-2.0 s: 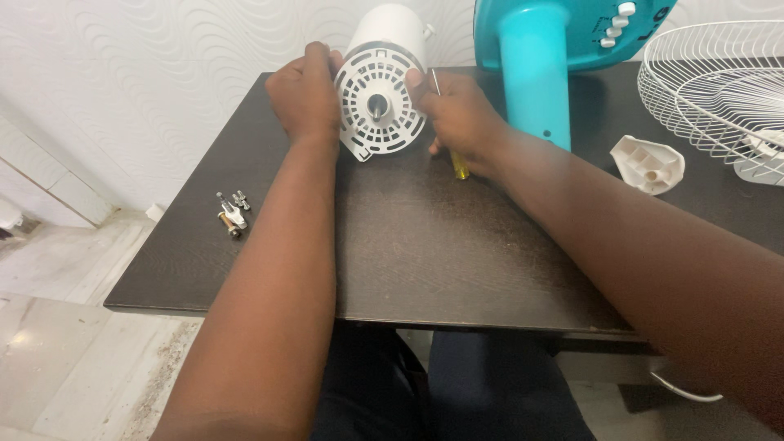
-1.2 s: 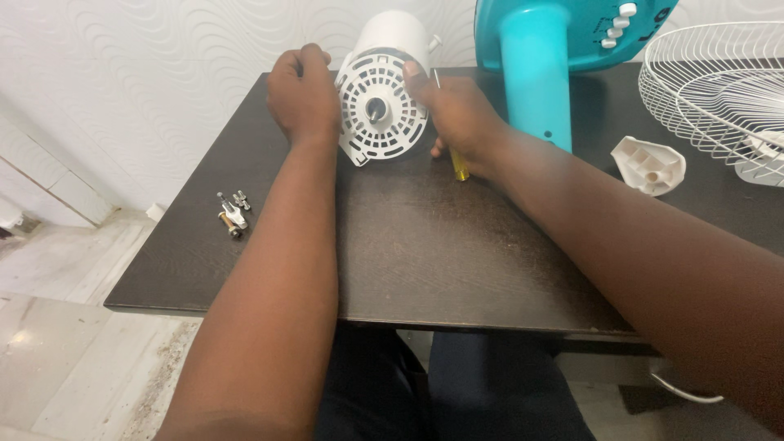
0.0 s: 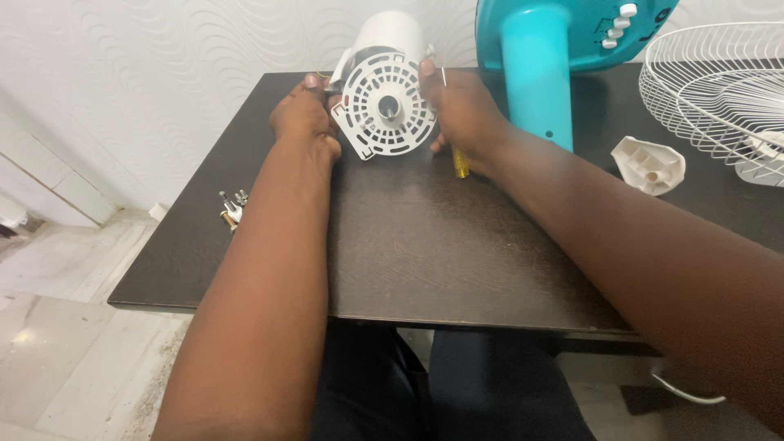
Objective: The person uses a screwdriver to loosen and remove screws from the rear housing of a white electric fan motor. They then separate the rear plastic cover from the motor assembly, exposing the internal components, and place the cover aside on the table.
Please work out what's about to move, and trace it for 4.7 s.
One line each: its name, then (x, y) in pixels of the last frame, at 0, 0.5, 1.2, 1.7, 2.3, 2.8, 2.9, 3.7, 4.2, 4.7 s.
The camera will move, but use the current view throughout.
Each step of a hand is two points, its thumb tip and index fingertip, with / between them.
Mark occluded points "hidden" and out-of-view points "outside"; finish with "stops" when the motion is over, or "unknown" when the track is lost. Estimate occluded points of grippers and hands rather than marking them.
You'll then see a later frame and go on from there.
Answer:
round white slotted motor cover: (387, 107) (377, 108) (392, 108) (402, 91) (413, 82) (422, 85) (427, 84) (547, 88) (634, 75) (759, 53)
white cylindrical motor housing: (387, 36) (367, 39) (333, 48) stops
metal fan motor with shaft: hidden (353, 72) (335, 78) (337, 74) (337, 82) (338, 90) stops
yellow-handled screwdriver: (458, 153) (454, 156) (456, 155) (457, 149) (460, 147) (479, 147) (488, 145) (606, 158) (689, 160) outside
left hand: (312, 74)/(325, 81) (290, 84)/(309, 84) (268, 95)/(281, 94) (297, 73)/(284, 78) (384, 61)/(372, 47) (391, 65)/(380, 45) (394, 65)/(385, 45) (518, 113)/(501, 35) (584, 93)/(569, 34) (700, 51)/(680, 18)
right hand: (422, 63)/(407, 102) (414, 67)/(398, 104) (430, 58)/(411, 103) (447, 49)/(422, 89) (456, 42)/(427, 76) (456, 36)/(447, 66) (452, 32)/(447, 63) (568, 37)/(563, 66) (661, 26)/(668, 30) outside

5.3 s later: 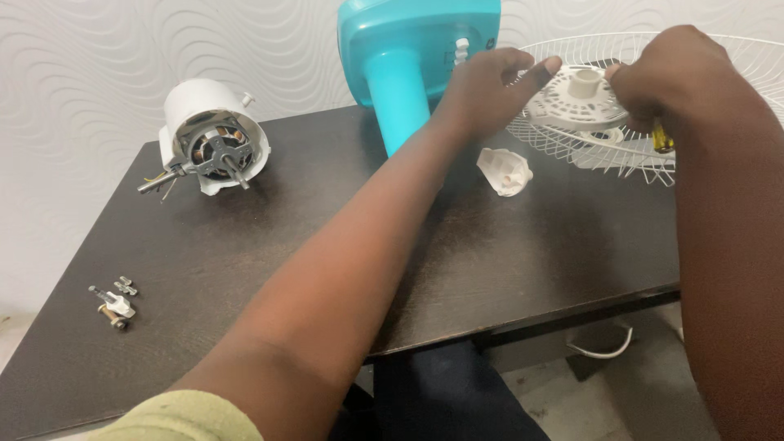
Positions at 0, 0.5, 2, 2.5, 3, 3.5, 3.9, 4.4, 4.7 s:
round white slotted motor cover: (581, 98) (609, 133) (578, 139) stops
yellow-handled screwdriver: (660, 134) (686, 152) hidden hidden (349, 190) (332, 206) (328, 216) (310, 228) (308, 227)
left hand: (555, 70)/(528, 73) (568, 117)/(542, 101) (361, 127)/(353, 127) (345, 158)/(334, 170) (315, 164)/(306, 172) (283, 140)/(275, 142) (191, 146)/(176, 144) (178, 158)/(161, 160) (173, 155)/(160, 167)
right hand: (614, 73)/(647, 108) (643, 109)/(676, 120) (433, 68)/(448, 70) (354, 78)/(357, 102) (308, 113)/(299, 144) (302, 133)/(296, 153) (271, 162)/(280, 172) (241, 185)/(242, 183) (236, 191)/(231, 163)

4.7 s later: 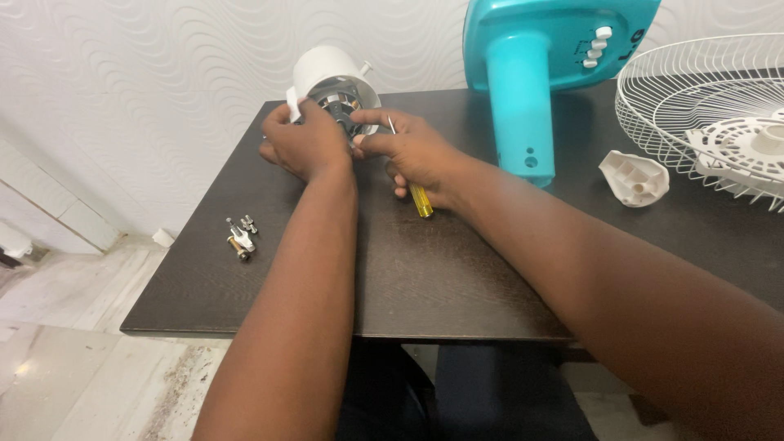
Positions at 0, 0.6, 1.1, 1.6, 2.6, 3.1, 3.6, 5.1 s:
white cylindrical motor housing: (331, 77) (335, 76) (349, 76) (349, 73) (347, 71) (351, 72) (352, 78) (335, 84)
metal fan motor with shaft: (339, 113) (343, 110) (358, 109) (361, 113) (360, 116) (365, 120) (363, 133) (376, 159)
yellow-handled screwdriver: (418, 195) (417, 191) (418, 190) (435, 179) (440, 180) (449, 177) (470, 172) (473, 172)
left hand: (302, 103)/(286, 113) (321, 102)/(309, 110) (331, 100)/(326, 111) (329, 96)/(322, 103) (320, 99)/(310, 106) (326, 99)/(321, 112) (312, 102)/(312, 124) (289, 104)/(296, 105)
right hand: (361, 147)/(355, 118) (353, 149)/(356, 121) (366, 144)/(367, 112) (387, 134)/(375, 106) (383, 141)/(389, 100) (398, 139)/(396, 103) (415, 139)/(390, 105) (414, 113)/(414, 118)

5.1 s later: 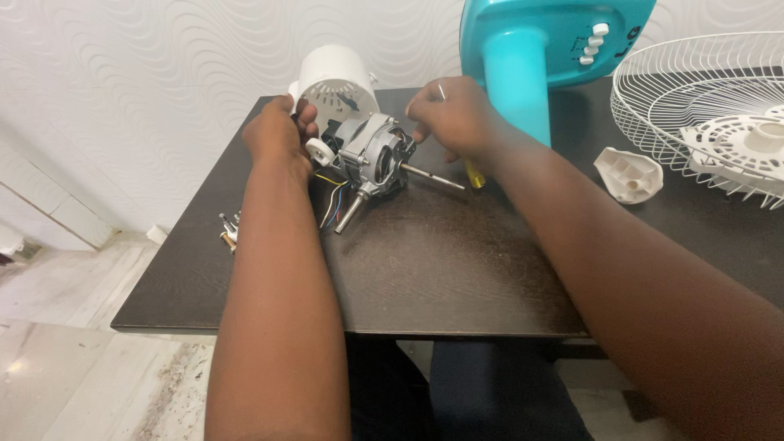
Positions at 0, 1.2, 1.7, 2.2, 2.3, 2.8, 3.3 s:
white cylindrical motor housing: (333, 80) (365, 65) (377, 65) (387, 68) stops
yellow-handled screwdriver: (472, 169) (448, 155) (451, 154) (455, 151) (454, 153) (450, 151) (450, 160)
left hand: (286, 100)/(294, 100) (306, 74)/(317, 80) (329, 77)/(331, 83) (338, 78)/(342, 86) (332, 78)/(338, 83) stops
right hand: (413, 109)/(412, 115) (410, 78)/(428, 52) (418, 71)/(429, 66) (427, 67)/(436, 61) (425, 69)/(421, 71) (431, 73)/(437, 75) (437, 77)/(433, 62)

